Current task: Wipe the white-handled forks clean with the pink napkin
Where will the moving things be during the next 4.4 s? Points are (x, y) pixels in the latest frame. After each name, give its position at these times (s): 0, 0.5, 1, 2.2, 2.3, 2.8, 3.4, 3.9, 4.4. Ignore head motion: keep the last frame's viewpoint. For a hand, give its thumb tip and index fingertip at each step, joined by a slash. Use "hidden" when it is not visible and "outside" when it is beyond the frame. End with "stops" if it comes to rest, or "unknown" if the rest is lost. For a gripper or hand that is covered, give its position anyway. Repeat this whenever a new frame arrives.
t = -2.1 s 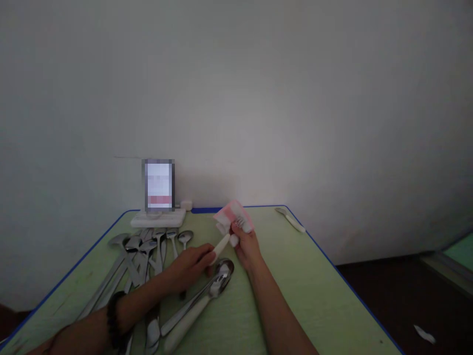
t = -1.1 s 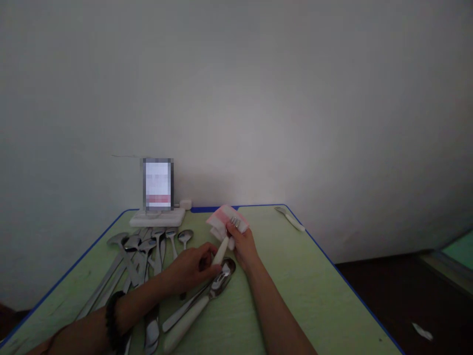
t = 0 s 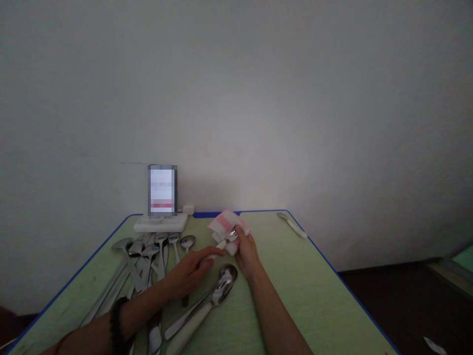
white-handled fork: (222, 245) (222, 240) (218, 235) (220, 235) (221, 236) (223, 242) (219, 242) stops
left hand: (214, 257)/(222, 256) (215, 253)/(220, 258) (211, 250)/(219, 246) (216, 254)/(223, 249) (216, 256)/(224, 249) (218, 256)/(224, 256) (216, 255)/(223, 256) (216, 256)/(222, 258) (217, 258)/(221, 262)
right hand: (236, 224)/(231, 224) (228, 225)/(226, 231) (247, 213)/(226, 213) (239, 225)/(227, 226) (240, 223)/(230, 223) (258, 220)/(237, 218) (238, 222)/(230, 219) (244, 221)/(232, 218) (234, 227)/(229, 223)

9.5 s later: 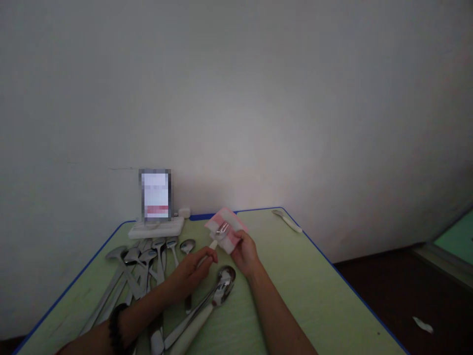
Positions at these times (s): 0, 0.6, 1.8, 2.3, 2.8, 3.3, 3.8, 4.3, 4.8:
white-handled fork: (215, 243) (216, 243) (214, 242) (211, 238) (210, 235) (209, 230) (213, 233) (221, 234) (225, 233)
left hand: (213, 256)/(214, 263) (213, 257)/(217, 263) (215, 256)/(216, 262) (210, 252)/(215, 250) (211, 248)/(211, 231) (206, 246)/(206, 225) (202, 248)/(215, 233) (211, 253)/(218, 236) (212, 251)/(216, 243)
right hand: (233, 232)/(229, 223) (229, 240)/(226, 230) (228, 236)/(227, 227) (226, 235)/(225, 227) (237, 221)/(227, 219) (228, 228)/(225, 222) (230, 225)/(224, 223) (230, 224)/(227, 221) (226, 228)/(224, 225)

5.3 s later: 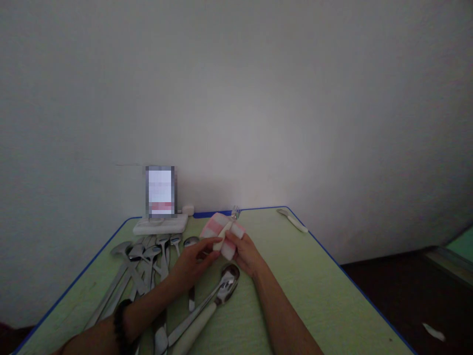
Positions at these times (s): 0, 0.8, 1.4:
pink and white napkin: (222, 234) (222, 231) (230, 226)
left hand: (218, 251)/(222, 241) (222, 253)/(219, 258) (220, 252)/(215, 268)
right hand: (225, 231)/(222, 226) (227, 229)/(225, 224) (238, 221)/(235, 219)

